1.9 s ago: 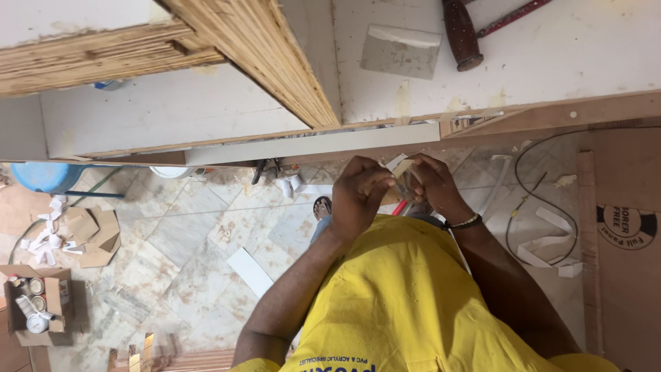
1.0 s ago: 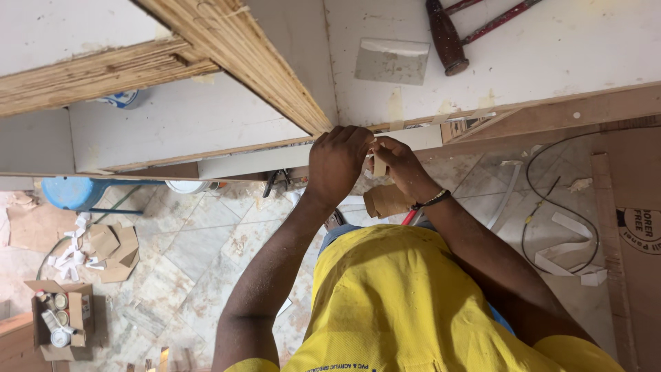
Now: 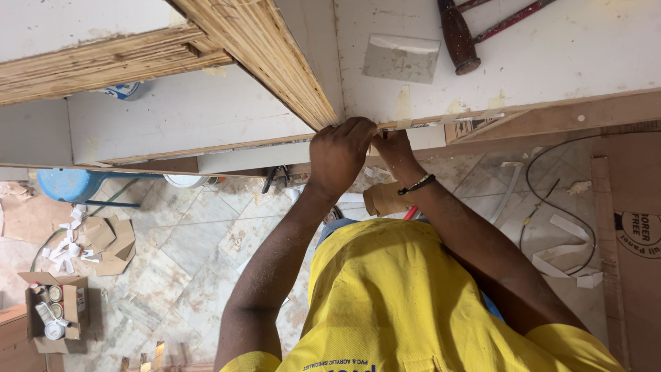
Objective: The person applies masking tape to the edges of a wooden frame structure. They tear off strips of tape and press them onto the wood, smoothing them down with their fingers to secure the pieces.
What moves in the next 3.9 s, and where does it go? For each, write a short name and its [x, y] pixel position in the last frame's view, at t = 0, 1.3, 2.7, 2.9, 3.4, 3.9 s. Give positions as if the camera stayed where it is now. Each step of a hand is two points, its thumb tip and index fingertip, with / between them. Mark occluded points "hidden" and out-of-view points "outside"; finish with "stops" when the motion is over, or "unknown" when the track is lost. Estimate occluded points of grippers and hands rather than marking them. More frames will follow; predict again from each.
thin, nearly used-up masking tape roll: hidden [373, 155] [409, 156] [422, 185] [427, 192] [432, 173]
strip of masking tape: [380, 130] [379, 130] [393, 109] [393, 109] [394, 115] [395, 121]
left hand: [372, 132]/[369, 131] [371, 132]/[373, 126] [399, 180]/[384, 120] [405, 174]/[384, 112] [403, 169]/[369, 106] [390, 182]/[386, 159]
right hand: [369, 136]/[372, 136] [372, 139]/[368, 139] [441, 120]/[401, 139] [451, 153]/[420, 164] [451, 169]/[429, 172] [462, 156]/[449, 142]

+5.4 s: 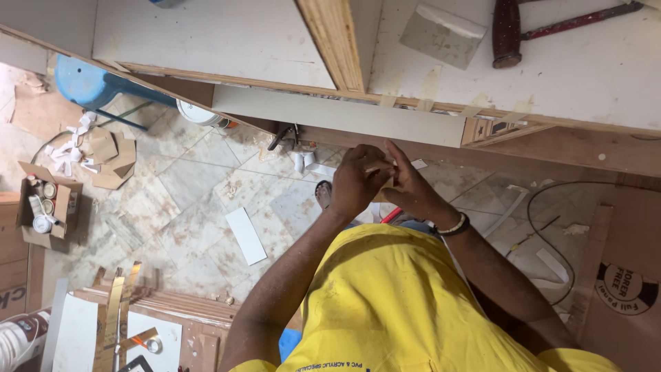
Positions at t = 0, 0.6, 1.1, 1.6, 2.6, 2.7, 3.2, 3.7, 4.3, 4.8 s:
thin, nearly used-up masking tape roll: [386, 180] [342, 179] [340, 190] [390, 186] hidden hidden hidden [348, 144] hidden hidden
strip of masking tape: hidden [338, 163] [335, 169] [334, 200] [365, 123] [364, 122] [373, 130] [360, 132] [361, 126] [365, 124]
left hand: [388, 176]/[388, 165] [311, 154]/[309, 152] [290, 153]/[289, 152] [290, 187]/[286, 181] [329, 132]/[330, 129] [329, 131]/[331, 128] [329, 131]/[330, 129] [327, 133]/[330, 126] [327, 132]/[330, 128] [332, 122]/[336, 119]
right hand: [385, 190]/[387, 140] [338, 174]/[335, 178] [342, 181]/[339, 190] [398, 157]/[391, 156] [355, 120]/[360, 128] [355, 118]/[360, 113] [376, 116]/[378, 115] [343, 145]/[345, 133] [347, 129]/[347, 119] [353, 117]/[351, 120]

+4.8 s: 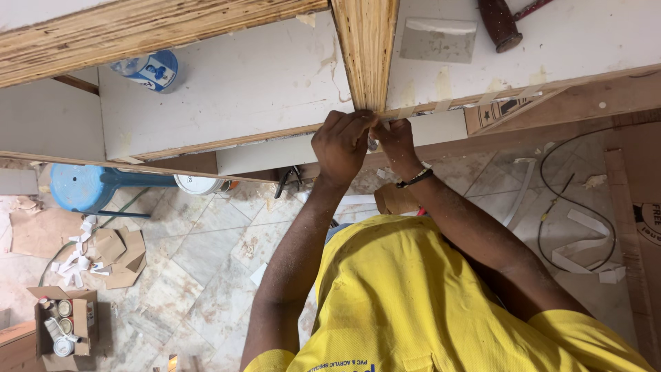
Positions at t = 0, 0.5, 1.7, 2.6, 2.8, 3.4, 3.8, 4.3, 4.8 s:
thin, nearly used-up masking tape roll: hidden hidden hidden [418, 176] [419, 178] [375, 190] [310, 212] [292, 215] [269, 229]
strip of masking tape: [381, 123] [386, 124] [384, 136] [372, 116] [370, 115] [375, 113] [375, 113] [375, 113] hidden
strip of masking tape: hidden hidden hidden hidden hidden hidden hidden [268, 209] [242, 216]
left hand: [368, 121]/[374, 116] [370, 129]/[376, 119] [355, 169]/[353, 155] [350, 118]/[373, 106] [334, 110]/[368, 93] [375, 200]/[369, 173] [298, 197]/[298, 196] [247, 206]/[247, 205] [221, 209]/[221, 207]
right hand: [372, 118]/[370, 122] [371, 122]/[370, 124] [384, 115]/[383, 119] [415, 172]/[417, 156] [415, 175]/[418, 159] [373, 207]/[378, 161] [312, 227]/[297, 192] [283, 213]/[281, 198] [258, 223]/[268, 228]

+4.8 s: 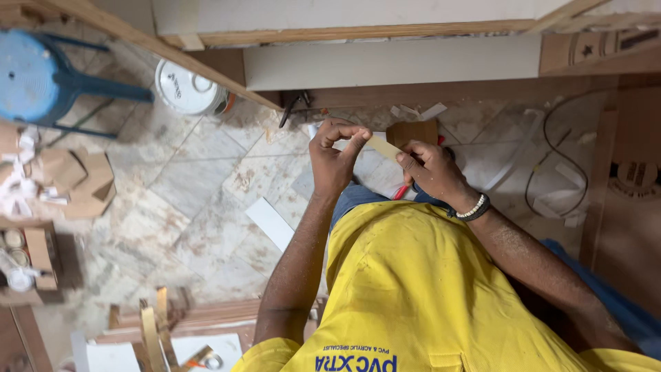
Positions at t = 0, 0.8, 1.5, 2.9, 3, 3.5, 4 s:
thin, nearly used-up masking tape roll: [410, 165] [498, 129] [503, 81] [506, 90] [506, 90] [495, 89] [473, 105]
strip of masking tape: [383, 147] [370, 130] [507, 57] [527, 63] [528, 62] [519, 51] hidden
left hand: [367, 135]/[362, 133] [344, 138]/[330, 138] [567, 49]/[573, 33] [585, 45]/[598, 33] [585, 45]/[597, 36] [568, 35]/[576, 28] [536, 36]/outside
right hand: [399, 156]/[401, 164] [520, 100]/[513, 97] [519, 65]/[509, 51] [508, 81]/[505, 76] [508, 78]/[507, 74] [507, 73]/[496, 54] [482, 87]/[470, 84]

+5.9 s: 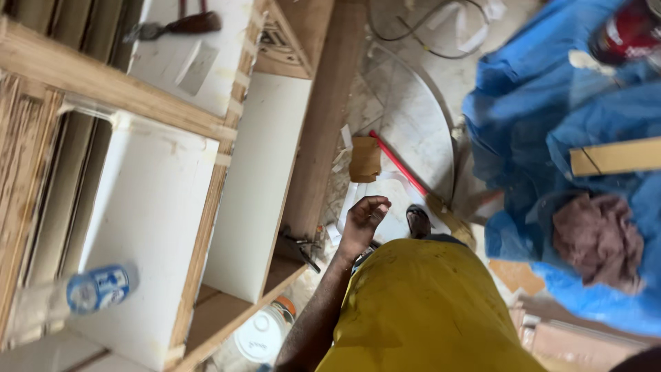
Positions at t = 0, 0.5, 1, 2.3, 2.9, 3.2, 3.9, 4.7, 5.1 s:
thicker cream masking tape roll: hidden [552, 174] [217, 344] [177, 315] [200, 331] [183, 339] [199, 294] [229, 180] [217, 194]
strip of masking tape: hidden hidden hidden hidden hidden hidden [165, 307] [122, 277] [133, 254]
left hand: [384, 208]/[385, 202] [334, 243]/[334, 224] outside/[183, 336] [169, 351]/[165, 350] [183, 337]/[181, 336] [170, 349]/[159, 338] [129, 321]/[122, 322] [125, 291]/[122, 297] [124, 244]/[117, 245]

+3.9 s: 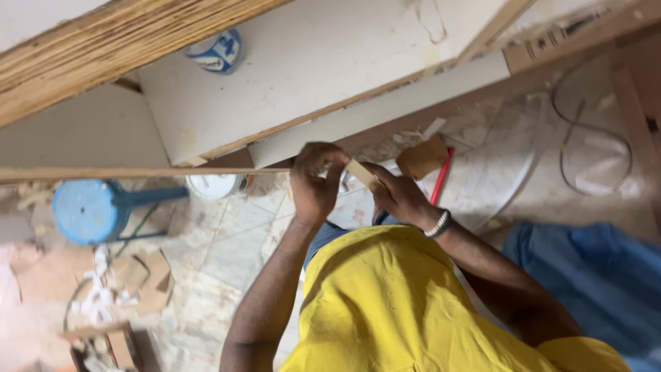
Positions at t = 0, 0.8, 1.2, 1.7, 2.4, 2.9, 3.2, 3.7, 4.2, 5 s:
thicker cream masking tape roll: [372, 181] [447, 108] [447, 113] [400, 100] [398, 99] [396, 98] [395, 98] [394, 90] [397, 92] [412, 104]
strip of masking tape: [358, 170] [470, 136] [418, 109] [393, 70] [398, 72] [400, 65] [400, 65] [404, 57] [396, 47] hidden
left hand: [345, 159]/[343, 155] [454, 149]/[456, 153] [419, 93]/[409, 86] [407, 53]/[401, 47] [423, 54]/[419, 52] [414, 48]/[417, 45] [412, 49]/[415, 44] [405, 44]/[411, 38] [393, 15]/[394, 16] [402, 47]/[395, 18]
right hand: [371, 184]/[364, 160] [440, 99]/[441, 90] [460, 99]/[431, 88] [388, 89]/[383, 89] [376, 86]/[380, 88] [379, 70]/[378, 70] [385, 82]/[384, 86] [398, 82]/[384, 66] [408, 81]/[391, 70] [408, 101]/[391, 83]

